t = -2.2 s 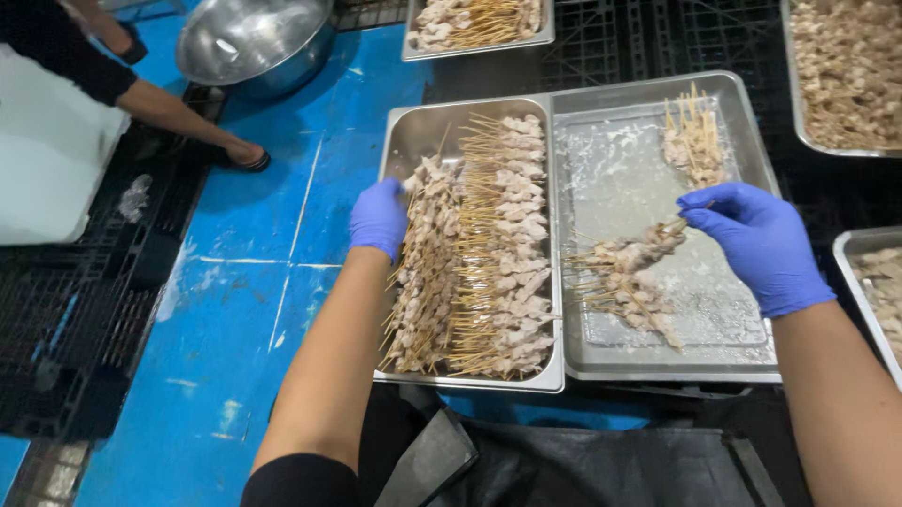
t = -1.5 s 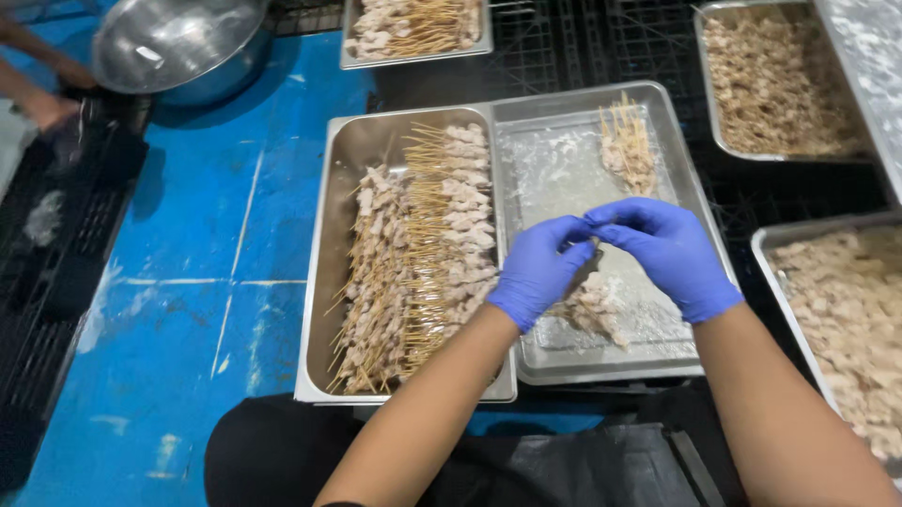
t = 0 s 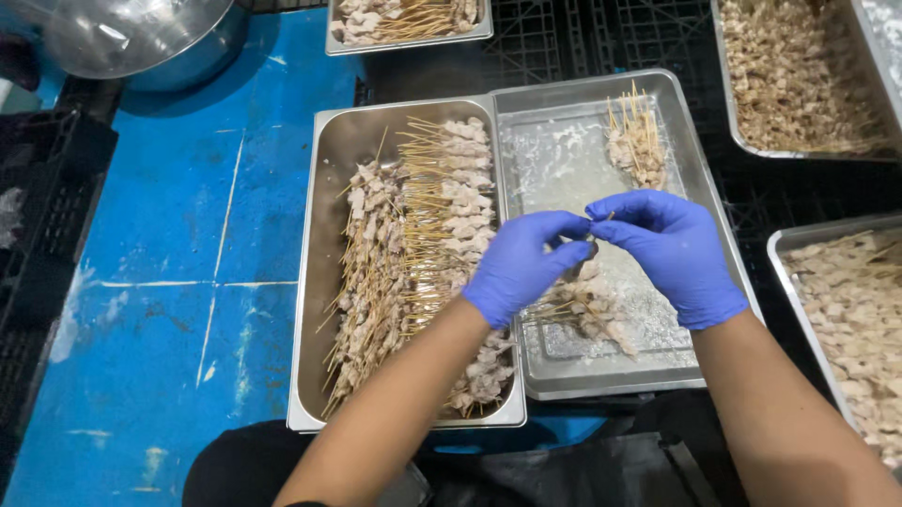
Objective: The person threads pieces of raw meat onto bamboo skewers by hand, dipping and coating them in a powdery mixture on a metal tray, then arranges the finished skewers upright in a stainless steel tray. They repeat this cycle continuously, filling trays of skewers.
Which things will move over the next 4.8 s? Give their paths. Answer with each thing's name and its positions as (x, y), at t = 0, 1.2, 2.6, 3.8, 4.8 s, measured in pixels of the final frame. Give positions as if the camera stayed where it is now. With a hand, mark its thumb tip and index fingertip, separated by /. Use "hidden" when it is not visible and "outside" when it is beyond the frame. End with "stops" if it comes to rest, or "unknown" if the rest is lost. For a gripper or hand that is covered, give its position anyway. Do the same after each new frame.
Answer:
raw meat skewer: (588, 253) (606, 216) hidden hidden hidden
raw meat skewer: (575, 265) (391, 196) hidden hidden hidden
raw meat skewer: hidden hidden hidden (578, 265) (591, 288)
raw meat skewer: hidden hidden hidden (599, 266) (603, 290)
left hand: (590, 249)/(589, 230) (382, 154)/(379, 152) (369, 323)/(373, 294) (349, 285)/(351, 274) (596, 263)/(592, 245)
right hand: (605, 226)/(602, 207) (643, 187)/(645, 174) (588, 233)/(588, 215) (619, 247)/(623, 238) (613, 262)/(611, 241)

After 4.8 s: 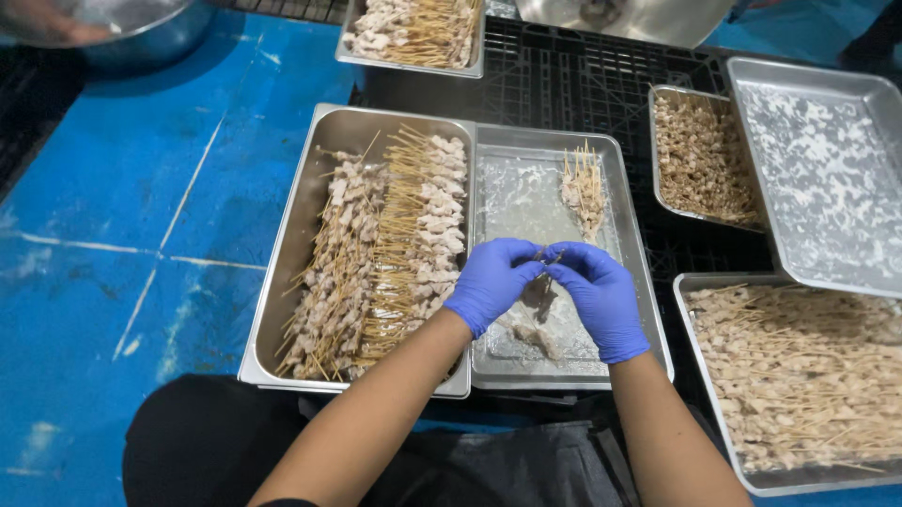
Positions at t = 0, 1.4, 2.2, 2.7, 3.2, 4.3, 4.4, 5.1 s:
raw meat skewer: (534, 289) (514, 288) (534, 279) (524, 280) (529, 279) (510, 275) (491, 262) (290, 241)
raw meat skewer: (544, 292) (534, 295) (576, 276) (545, 287) (567, 287) (557, 281) (576, 270) (300, 286)
left hand: (541, 268)/(539, 254) (495, 282)/(499, 272) (508, 282)/(514, 272) (516, 285)/(516, 279) (513, 281)/(512, 277) (491, 263)/(493, 260) (466, 239)/(468, 236) (271, 202)/(266, 199)
right hand: (554, 269)/(555, 252) (534, 275)/(533, 268) (582, 254)/(584, 245) (562, 262)/(562, 255) (586, 261)/(584, 253) (585, 253)/(591, 234) (611, 240)/(620, 229) (358, 290)/(321, 281)

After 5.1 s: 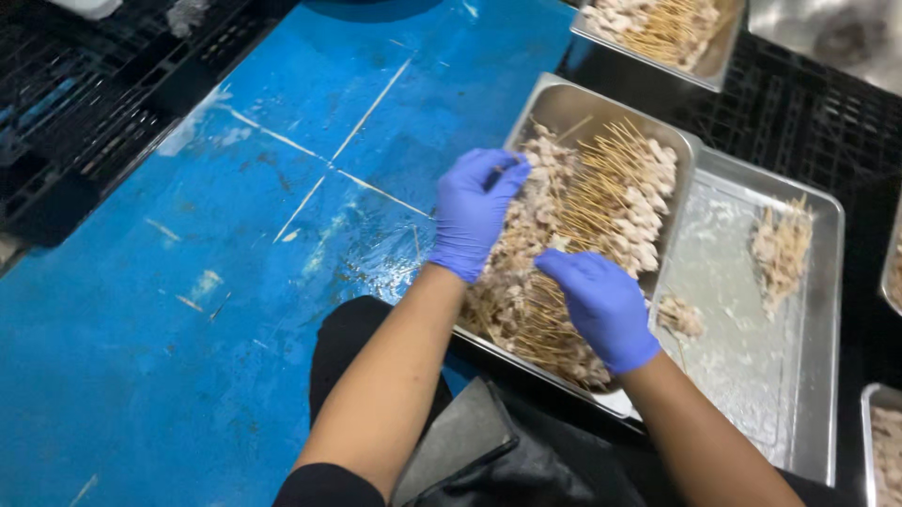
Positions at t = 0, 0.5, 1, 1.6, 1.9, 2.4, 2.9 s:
left hand: (525, 168)/(519, 163) (528, 165)/(521, 152) (558, 215)/(551, 207) (529, 174)/(523, 169) (538, 198)/(531, 195) (527, 189)/(529, 171) (554, 204)/(553, 193)
right hand: (568, 281)/(542, 261) (526, 285)/(506, 265) (564, 224)/(578, 191) (527, 251)/(520, 240) (537, 248)/(542, 224) (542, 223)/(545, 204) (565, 212)/(572, 188)

